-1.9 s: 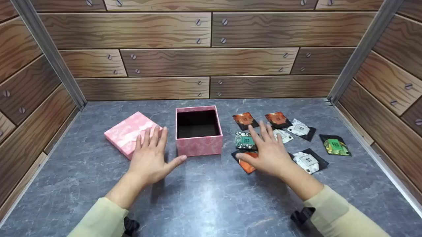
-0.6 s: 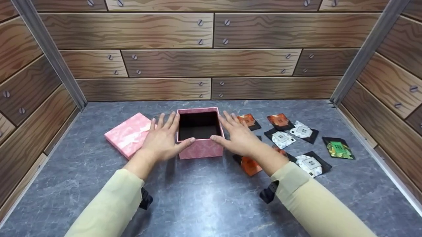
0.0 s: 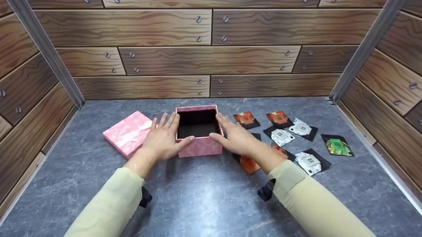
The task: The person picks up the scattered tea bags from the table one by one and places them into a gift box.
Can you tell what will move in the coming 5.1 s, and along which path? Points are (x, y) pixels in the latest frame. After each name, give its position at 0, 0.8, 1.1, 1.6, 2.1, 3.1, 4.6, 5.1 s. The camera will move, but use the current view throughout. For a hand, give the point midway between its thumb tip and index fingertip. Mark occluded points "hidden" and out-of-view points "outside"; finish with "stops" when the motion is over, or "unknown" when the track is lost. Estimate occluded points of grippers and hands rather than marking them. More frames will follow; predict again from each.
open pink gift box: (198, 130) (203, 138) (205, 142) (207, 149) (209, 156) (211, 166) stops
left hand: (193, 129) (197, 136) (198, 141) (200, 149) (201, 155) (201, 165) (201, 160) (201, 160)
right hand: (219, 128) (225, 135) (227, 140) unknown

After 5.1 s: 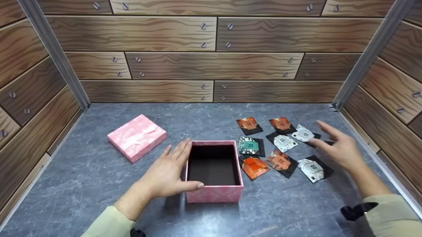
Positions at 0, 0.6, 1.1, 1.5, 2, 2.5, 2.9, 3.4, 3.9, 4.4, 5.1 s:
green and yellow tea bag: (340, 152) (340, 152) (339, 152) (339, 151) (338, 150) (339, 151) (339, 151) (329, 127) (266, 126) (224, 148) (206, 161)
right hand: (316, 133) (336, 146) (337, 149) (336, 149) (336, 149) (339, 149) (344, 147) (332, 126) (277, 126) (233, 148) (214, 160)

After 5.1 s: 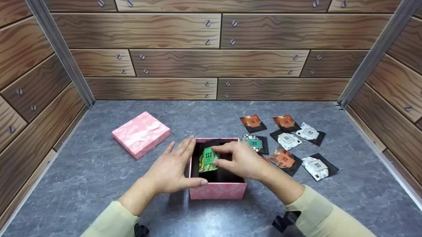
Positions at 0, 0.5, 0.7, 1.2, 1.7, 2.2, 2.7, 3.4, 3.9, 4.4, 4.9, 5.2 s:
green and yellow tea bag: (210, 158) (205, 161) (204, 162) (203, 164) (203, 166) (202, 166) (201, 166) (205, 169) stops
right hand: (217, 157) (212, 161) (212, 162) (211, 166) (212, 168) (211, 168) (213, 163) (251, 137) (297, 136) (319, 152) (318, 159) (319, 160)

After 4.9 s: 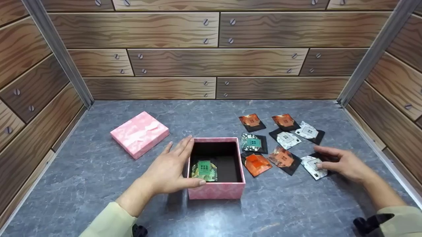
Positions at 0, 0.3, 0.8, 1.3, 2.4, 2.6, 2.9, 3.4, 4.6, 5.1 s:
white and black tea bag: (317, 166) (317, 166) (317, 166) (317, 164) (315, 160) (314, 153) (312, 145) (295, 141) (231, 138) (216, 149)
right hand: (317, 158) (318, 159) (316, 160) (316, 160) (326, 151) (326, 147) (323, 143) (307, 140) (247, 139) (231, 152)

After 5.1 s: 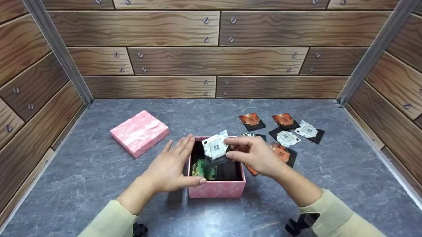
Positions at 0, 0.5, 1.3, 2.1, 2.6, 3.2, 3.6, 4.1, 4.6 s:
white and black tea bag: (217, 147) (209, 154) (201, 158) (201, 160) (205, 166) stops
right hand: (231, 151) (220, 157) (211, 161) (212, 165) (216, 155) (263, 124) (301, 116) (318, 122) (323, 129)

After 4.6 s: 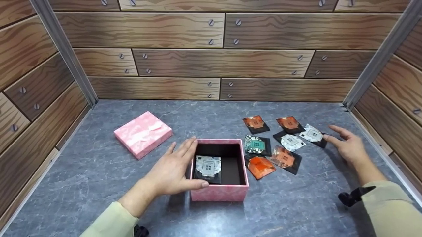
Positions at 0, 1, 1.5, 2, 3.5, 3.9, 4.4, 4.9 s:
white and black tea bag: (314, 136) (314, 134) (313, 134) (313, 137) (327, 138) (325, 126) (303, 115) (275, 118)
right hand: (328, 133) (322, 133) (320, 135) (318, 140) (328, 136) (331, 127) (309, 117) (284, 116)

